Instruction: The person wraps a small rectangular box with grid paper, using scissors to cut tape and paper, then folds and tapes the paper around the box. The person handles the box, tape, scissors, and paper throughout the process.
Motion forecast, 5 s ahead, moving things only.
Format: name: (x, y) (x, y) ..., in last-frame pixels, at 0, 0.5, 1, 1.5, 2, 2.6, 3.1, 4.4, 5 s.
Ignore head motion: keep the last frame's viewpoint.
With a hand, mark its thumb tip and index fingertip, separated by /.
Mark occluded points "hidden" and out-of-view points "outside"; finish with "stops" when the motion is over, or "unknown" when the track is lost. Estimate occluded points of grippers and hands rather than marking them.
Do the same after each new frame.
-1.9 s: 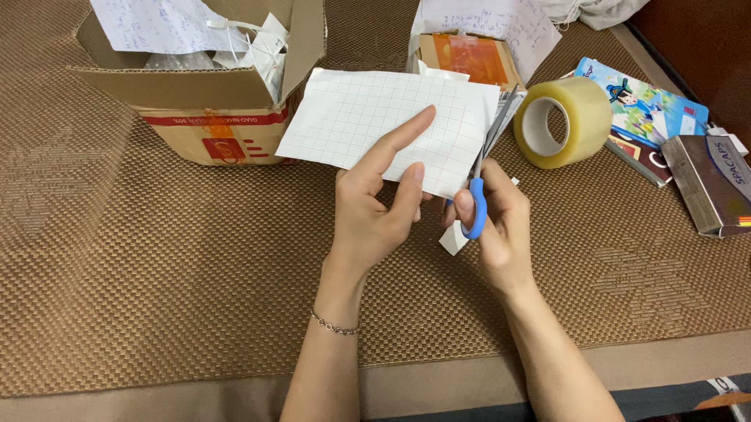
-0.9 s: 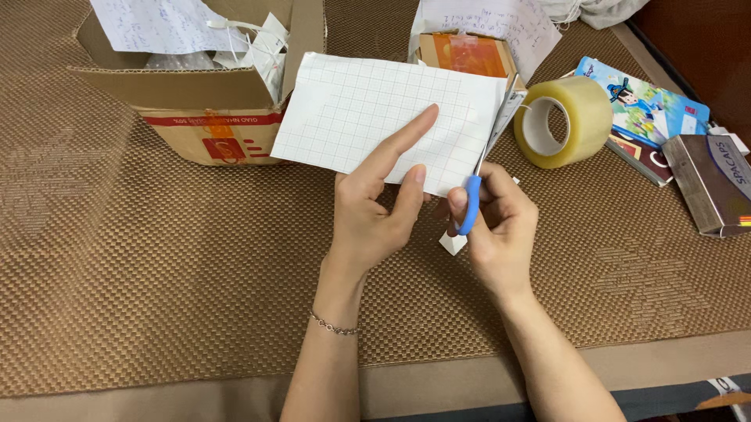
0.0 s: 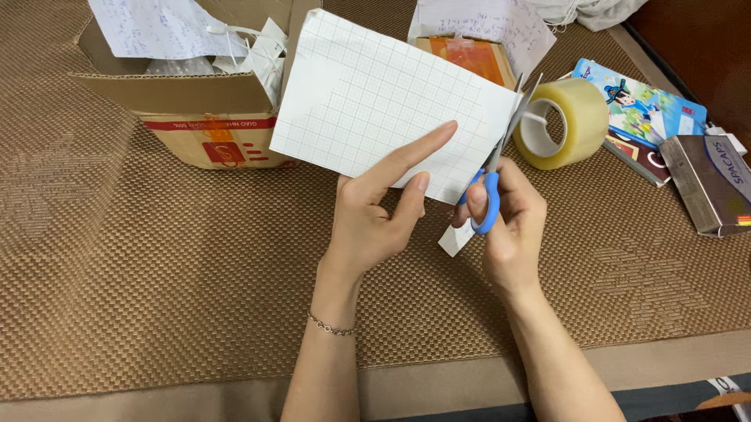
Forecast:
grid paper sheet: (391, 105) (393, 111) (291, 95) (388, 100) (449, 126) (431, 126) (245, 15) (286, 117) (302, 106)
blue-handled scissors: (493, 168) (490, 161) (438, 209) (403, 260) stops
narrow paper strip: (455, 238) (455, 238) (455, 238) (455, 238) (455, 238) (489, 229) (457, 259) (267, 60) (267, 60)
left hand: (422, 176)/(445, 127) (421, 174)/(440, 126) (356, 139)/(362, 101) (422, 166)/(449, 145) (453, 198)/(495, 170) (427, 200)/(469, 156) (265, 111)/(242, 40) (256, 167)/(275, 103) (272, 154)/(282, 99)
right hand: (474, 183)/(463, 173) (467, 183)/(467, 175) (420, 216)/(422, 183) (457, 266)/(441, 249) (569, 173)/(576, 172) (494, 202)/(506, 182) (496, 210)/(501, 208) (343, 20)/(342, 40) outside/(363, 41)

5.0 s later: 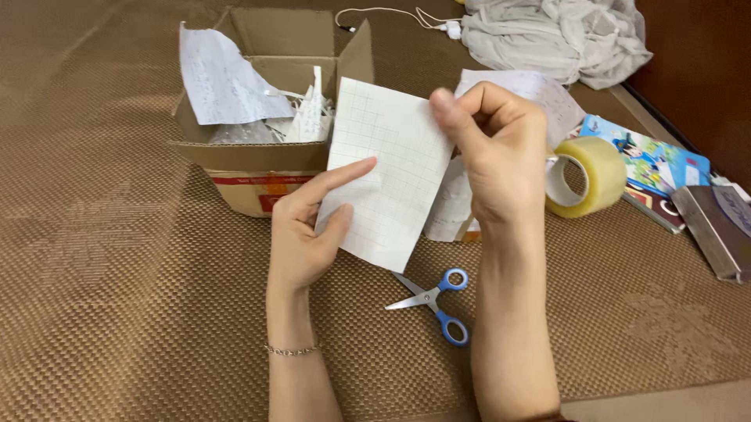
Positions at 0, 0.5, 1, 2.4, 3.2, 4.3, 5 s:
grid paper sheet: (385, 173) (525, 180) (537, 194) (525, 202) (524, 202) (528, 201) (534, 199)
small partly wrapped box: (460, 188) (460, 188) (460, 188) (460, 188) (460, 188) (460, 188) (509, 156)
left hand: (348, 212)/(363, 165) (472, 230)/(483, 184) (483, 228)/(482, 212) (477, 234)/(482, 220) (480, 235)/(486, 219) (479, 236)/(486, 220) (516, 173)/(523, 108)
right hand: (440, 92)/(444, 123) (572, 186)/(567, 166) (562, 199)/(563, 203) (546, 198)/(550, 206) (542, 197)/(547, 201) (516, 197)/(533, 172) (521, 193)/(535, 171)

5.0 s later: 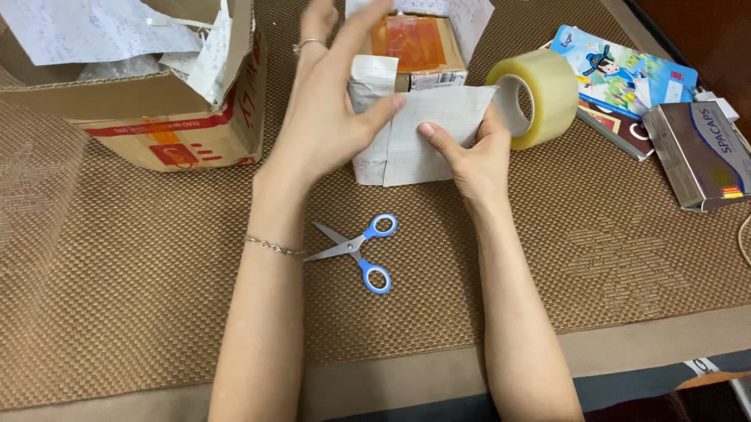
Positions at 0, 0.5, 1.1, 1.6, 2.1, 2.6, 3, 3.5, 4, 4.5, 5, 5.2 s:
small partly wrapped box: (405, 82) (411, 87) (407, 90) (404, 94) (400, 93) (402, 94) (401, 94) (403, 96) (404, 96) (407, 96) (405, 96) (406, 113)
left hand: (401, 102)/(379, 8) (401, 122)/(386, 46) (394, 113)/(346, 36) (390, 111)/(326, 41) (388, 110)/(319, 41) (389, 110)/(323, 41) (389, 110)/(325, 43) (399, 115)/(329, 42) (398, 119)/(325, 47) (396, 115)/(338, 51) (401, 143)/(341, 66) (403, 146)/(345, 64)
right hand: (424, 127)/(444, 100) (426, 126)/(450, 100) (440, 125)/(453, 102) (435, 127)/(450, 105) (436, 135)/(445, 116) (433, 131)/(446, 113) (434, 135)/(447, 117) (433, 127)/(446, 111) (430, 126)/(449, 105) (434, 129)/(446, 95) (426, 137)/(439, 107) (433, 129)/(446, 110)

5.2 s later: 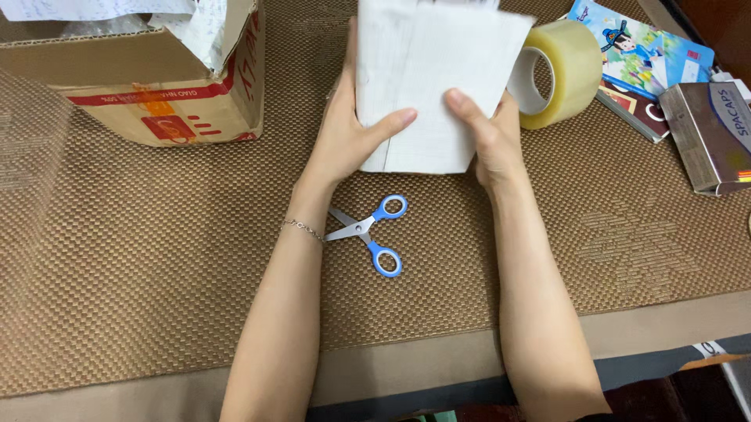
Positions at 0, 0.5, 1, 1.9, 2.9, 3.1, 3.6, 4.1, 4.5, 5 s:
grid paper sheet: (452, 88) (421, 121) (427, 108) (448, 115) (467, 93) (483, 53) (441, 97) (441, 106) stops
small partly wrapped box: (422, 80) (401, 130) (405, 124) (428, 131) (426, 151) (420, 150) (419, 161) stops
left hand: (418, 116)/(357, 20) (395, 120)/(380, 114) (395, 107)/(355, 114) (417, 113)/(417, 94) (381, 105)/(363, 71) (374, 83)/(361, 31) (385, 109)/(384, 69) (429, 151)/(449, 117) (431, 154)/(445, 126) (432, 154)/(448, 143)
right hand: (452, 99)/(463, 79) (453, 100)/(432, 120) (461, 84)/(442, 106) (537, 83)/(631, 57) (497, 105)/(502, 82) (523, 77)/(524, 59) (483, 103)/(519, 49) (483, 103)/(522, 54) (480, 106)/(514, 60) (484, 100)/(502, 64)

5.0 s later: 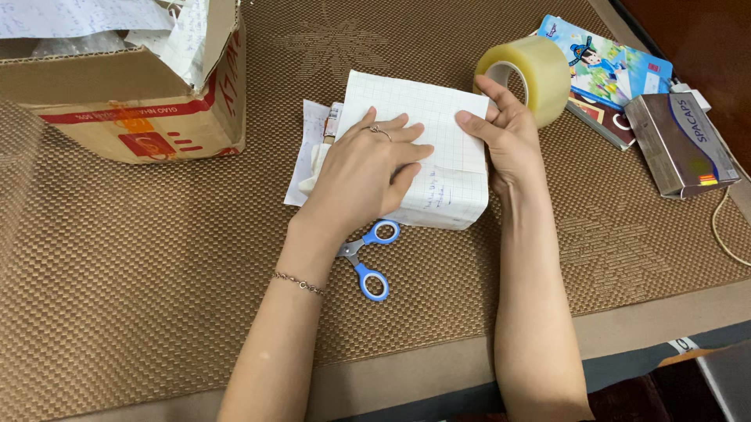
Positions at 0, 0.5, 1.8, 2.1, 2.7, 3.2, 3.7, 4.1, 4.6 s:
grid paper sheet: (418, 121) (426, 114) (421, 129) (414, 128) (414, 124) (422, 120) (421, 120) (386, 126) hidden
blue-handled scissors: (360, 254) (360, 254) (382, 237) (413, 295) (560, 199) stops
roll of clear tape: (523, 82) (523, 82) (523, 82) (523, 82) (526, 89) (557, 102) (542, 56) (441, 67) (443, 75)
left hand: (411, 168)/(427, 158) (415, 166)/(430, 132) (412, 169)/(425, 164) (409, 169)/(422, 162) (414, 162)/(424, 156) (422, 160)/(428, 153) (436, 154)/(422, 161) (417, 150)/(416, 145) (417, 99)/(434, 29)
right hand: (461, 114)/(477, 78) (472, 101)/(490, 71) (356, 310)/(341, 239) (452, 306)/(434, 264) (538, 82)/(558, 78) (554, 86)/(580, 86) (512, 93)/(564, 71) (413, 128)/(462, 87) (406, 135)/(446, 95)

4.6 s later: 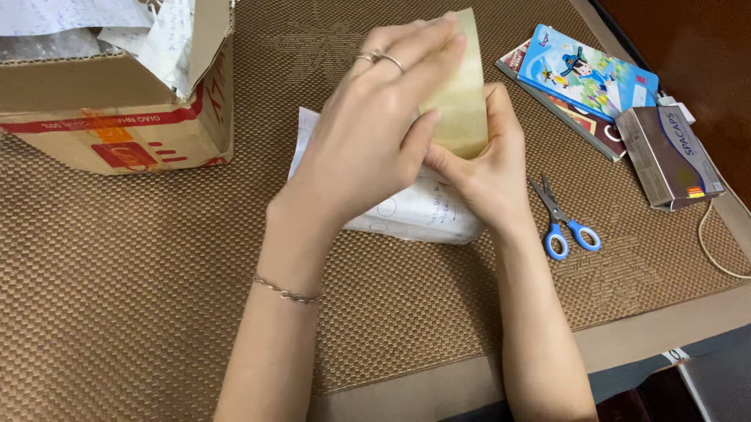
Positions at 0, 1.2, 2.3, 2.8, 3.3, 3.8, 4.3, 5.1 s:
roll of clear tape: (452, 84) (460, 75) (489, 100) (482, 90) (466, 82) (448, 80) (432, 76) (458, 92)
left hand: (430, 111)/(454, 40) (429, 73)/(455, 85) (474, 145)/(471, 95) (462, 109)/(459, 59) (447, 112)/(445, 89) (445, 110)/(424, 73) (390, 75)/(417, 65) (455, 120)/(452, 105)
right hand: (412, 145)/(453, 104) (459, 153)/(468, 101) (510, 102)/(484, 92) (450, 155)/(448, 113) (472, 135)/(476, 80) (458, 135)/(466, 97) (448, 146)/(460, 113) (502, 128)/(483, 119)

